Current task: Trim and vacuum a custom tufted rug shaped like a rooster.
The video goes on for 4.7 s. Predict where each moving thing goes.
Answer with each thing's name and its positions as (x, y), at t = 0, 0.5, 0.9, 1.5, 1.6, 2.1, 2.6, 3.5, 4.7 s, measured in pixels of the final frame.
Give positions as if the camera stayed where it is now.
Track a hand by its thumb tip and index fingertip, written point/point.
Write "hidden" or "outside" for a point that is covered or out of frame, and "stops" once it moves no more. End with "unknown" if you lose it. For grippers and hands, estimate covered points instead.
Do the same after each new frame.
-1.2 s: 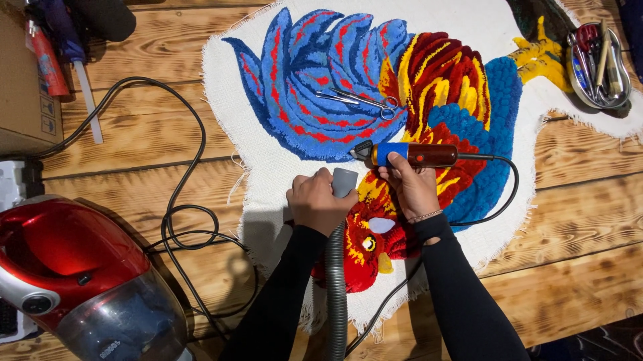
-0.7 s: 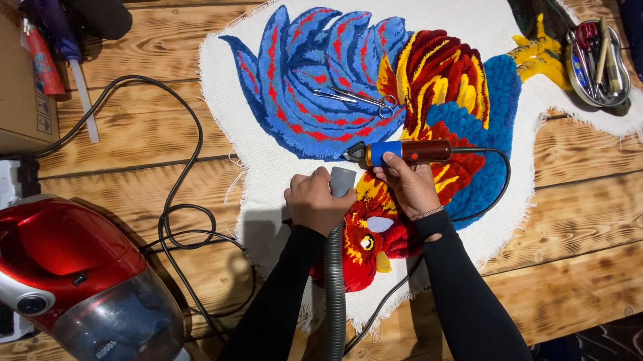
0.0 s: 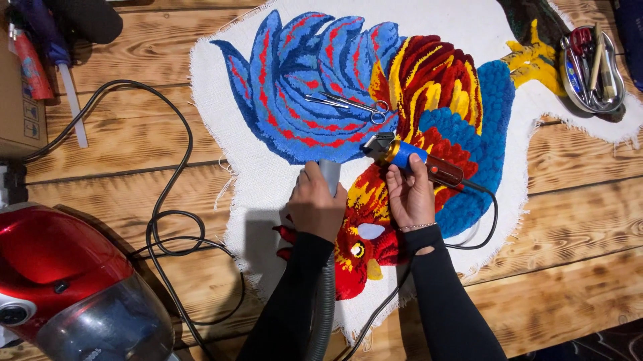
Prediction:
electric carpet trimmer with blue band: (413, 161) (417, 166) (412, 167) (407, 166) (407, 167) (407, 166) (403, 163) (399, 161) (406, 161)
left hand: (339, 183)/(317, 170) (330, 190)/(312, 176) (345, 189)/(327, 173) (342, 189)/(325, 179) (342, 190)/(325, 178) (342, 190)/(324, 181) (343, 190)/(325, 181) (344, 191)/(326, 182) (325, 188)/(311, 188)
right hand: (416, 157)/(410, 165) (417, 161)/(412, 160) (406, 164)/(407, 162) (399, 164)/(401, 167) (400, 164)/(401, 167) (399, 166)/(400, 168) (396, 165)/(400, 166) (395, 166)/(393, 162) (407, 158)/(396, 157)

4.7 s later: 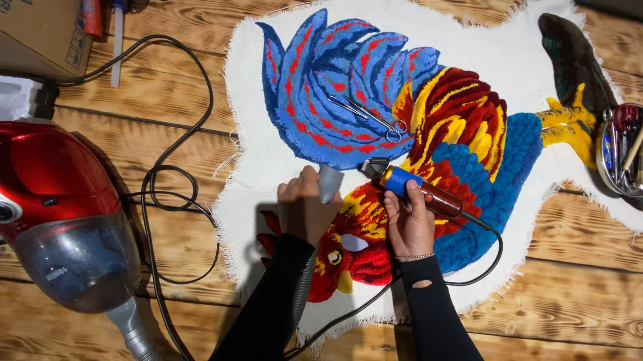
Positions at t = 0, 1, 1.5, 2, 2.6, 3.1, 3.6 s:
electric carpet trimmer with blue band: (414, 189) (384, 189) (385, 192) (382, 191) stops
gray vacuum hose with nozzle: (309, 261) (280, 255) stops
left hand: (327, 188)/(313, 183) (314, 192)/(298, 180) (314, 194)/(297, 178) (314, 195)/(298, 178) (314, 194)/(297, 176) (316, 196)/(299, 179) (319, 197)/(301, 178)
right hand: (416, 186)/(406, 182) (377, 183)/(384, 180) (378, 185)/(383, 185) (376, 184)/(382, 184) (374, 185)/(380, 184) stops

